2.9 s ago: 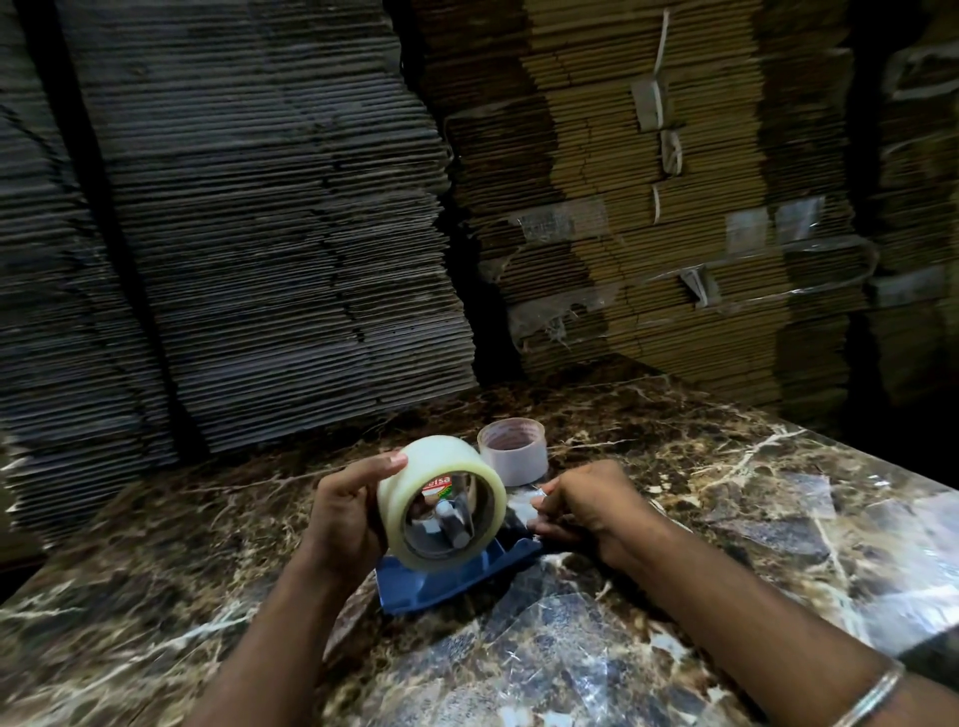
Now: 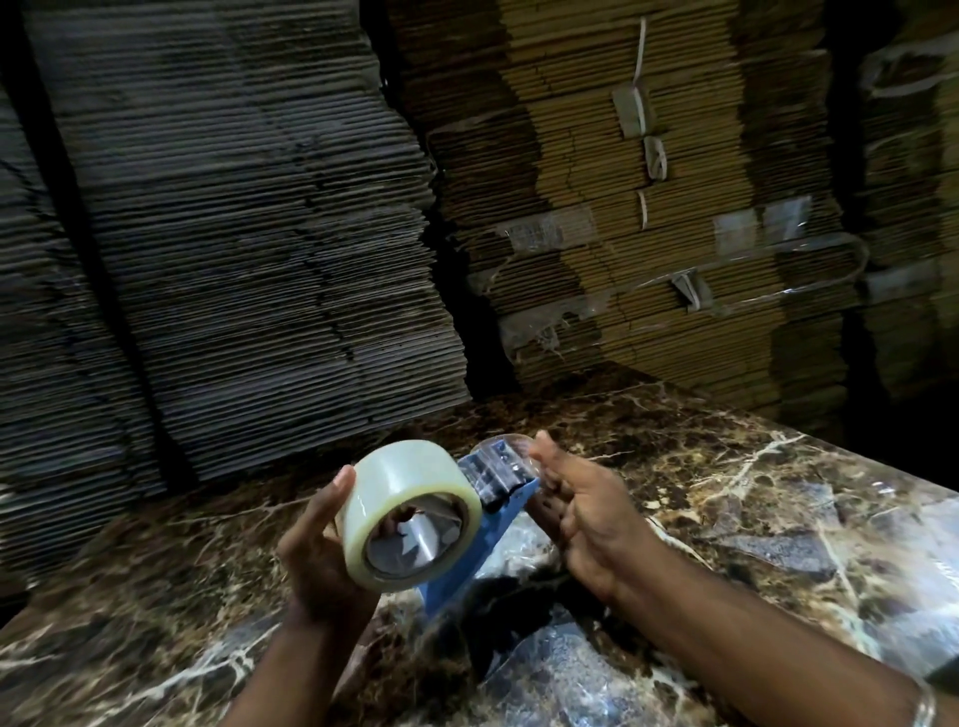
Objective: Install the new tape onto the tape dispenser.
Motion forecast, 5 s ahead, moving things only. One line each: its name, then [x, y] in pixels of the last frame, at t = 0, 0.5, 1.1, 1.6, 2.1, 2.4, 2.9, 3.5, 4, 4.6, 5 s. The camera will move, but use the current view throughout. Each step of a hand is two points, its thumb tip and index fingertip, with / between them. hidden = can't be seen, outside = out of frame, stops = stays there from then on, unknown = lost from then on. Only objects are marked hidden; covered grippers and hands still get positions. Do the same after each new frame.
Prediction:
clear packing tape roll: [409, 516] [414, 524] [419, 525] [400, 516] [387, 511] [384, 510] [384, 511] [380, 510] [379, 506] [439, 508] [444, 510]
blue tape dispenser: [479, 532] [487, 524] [489, 525] [466, 517] [446, 521] [446, 521] [446, 520] [438, 524] [417, 563] [458, 587] [460, 590]
left hand: [358, 472]/[365, 473] [364, 495]/[370, 482] [385, 484]/[399, 491] [358, 466]/[392, 475] [345, 460]/[370, 458] [341, 461]/[367, 456] [345, 462]/[372, 461] [341, 457]/[364, 463] [330, 457]/[360, 478] [403, 446]/[440, 477] [434, 476]/[448, 489]
right hand: [529, 445]/[513, 451] [522, 463]/[532, 441] [519, 487]/[536, 460] [521, 505]/[535, 472] [522, 549]/[519, 513] [522, 564]/[510, 506] [504, 558]/[523, 480] [509, 540]/[523, 550] [467, 534]/[485, 528] [441, 535]/[464, 536] [452, 526]/[448, 502]

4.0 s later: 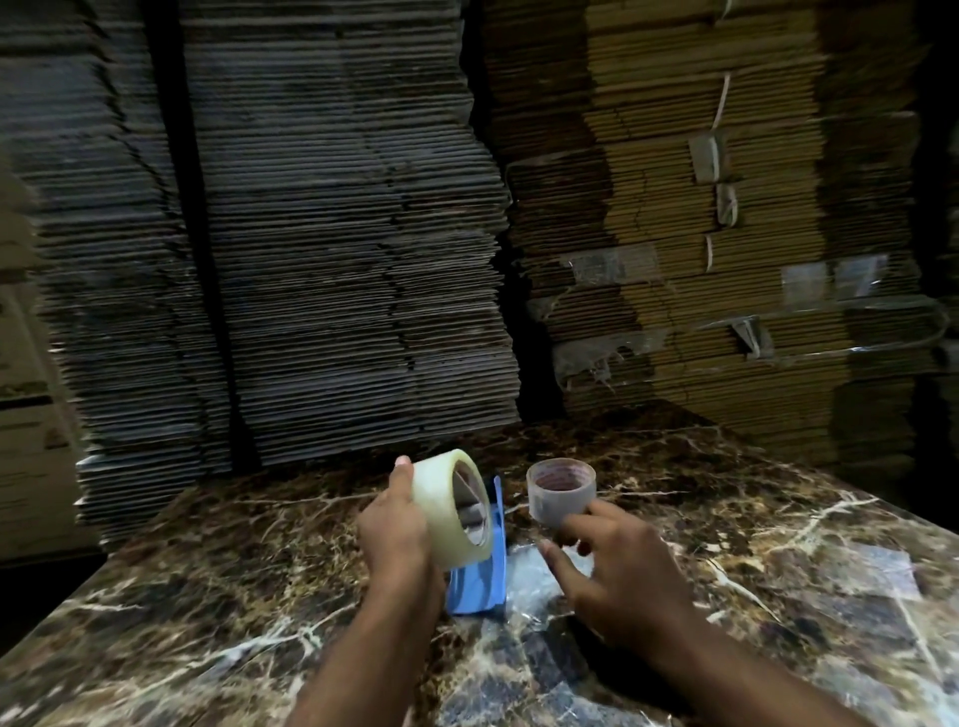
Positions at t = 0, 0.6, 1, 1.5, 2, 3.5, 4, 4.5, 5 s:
clear packing tape roll: [450, 510] [509, 519] [517, 521] [518, 531] [519, 549] [501, 561] [502, 569] stops
blue tape dispenser: [481, 570] [524, 597] [528, 600] [526, 609] [524, 622] [547, 591] [562, 584] [568, 585] [566, 594]
left hand: [411, 457]/[433, 480] [479, 455]/[509, 490] [513, 486]/[518, 502] [514, 517]/[511, 534] [513, 581]/[511, 576] [482, 510]/[498, 521] [479, 531]/[512, 535] [484, 538]/[505, 538] [492, 537]/[508, 536]
right hand: [535, 548]/[548, 545] [517, 544]/[529, 549] [527, 537]/[518, 514] [527, 555]/[522, 554] [537, 602]/[525, 577] [600, 475]/[592, 500] [584, 505]/[584, 518] [575, 495]/[571, 535] [551, 523]/[558, 544]

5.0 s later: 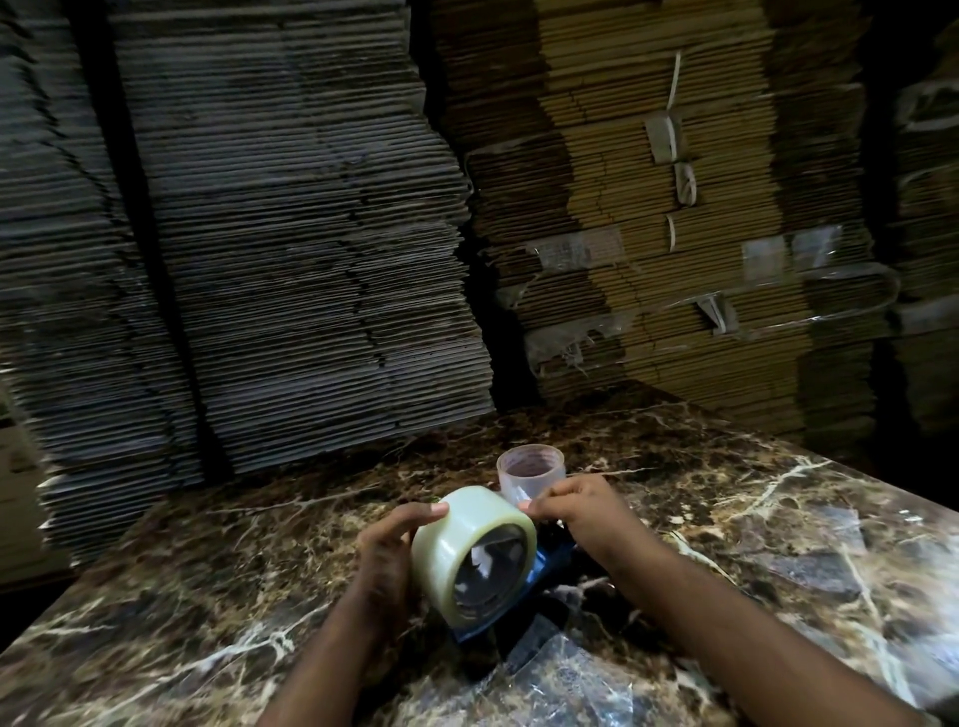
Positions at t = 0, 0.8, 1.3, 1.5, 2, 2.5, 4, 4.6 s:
blue tape dispenser: [532, 577] [526, 584] [526, 583] [526, 582] [525, 583] [527, 582] [485, 603] [488, 604]
left hand: [452, 527]/[474, 525] [453, 505]/[472, 511] [447, 522]/[466, 516] [450, 507]/[469, 517] [452, 506]/[475, 518] [445, 507]/[478, 525] [444, 644]/[432, 555] [445, 631]/[438, 553]
right hand: [516, 509]/[524, 529] [537, 516]/[540, 516] [548, 527]/[550, 527] [555, 530]/[557, 530] [549, 533]/[556, 530] [559, 518]/[559, 522] [528, 603]/[508, 525] [521, 600]/[509, 535]

